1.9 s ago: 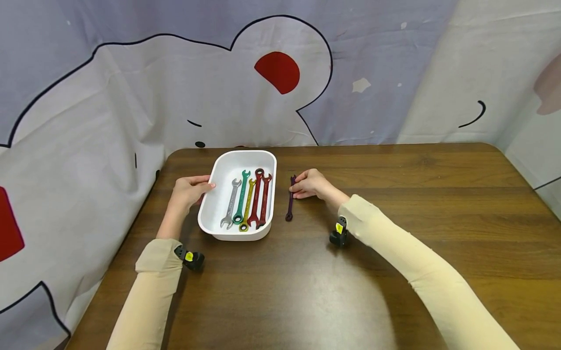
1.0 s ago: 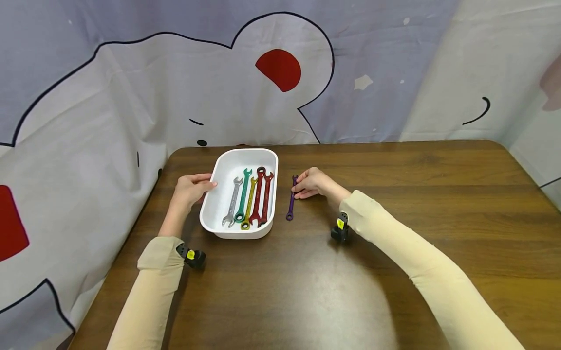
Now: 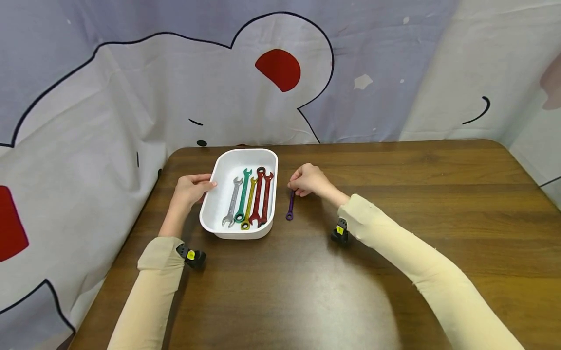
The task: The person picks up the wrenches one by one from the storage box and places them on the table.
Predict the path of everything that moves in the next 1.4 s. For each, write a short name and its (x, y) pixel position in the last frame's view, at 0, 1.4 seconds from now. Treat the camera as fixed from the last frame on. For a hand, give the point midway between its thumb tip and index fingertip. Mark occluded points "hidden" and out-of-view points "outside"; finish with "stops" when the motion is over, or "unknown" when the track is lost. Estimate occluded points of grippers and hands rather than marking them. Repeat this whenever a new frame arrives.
right hand: (287, 186) (277, 170)

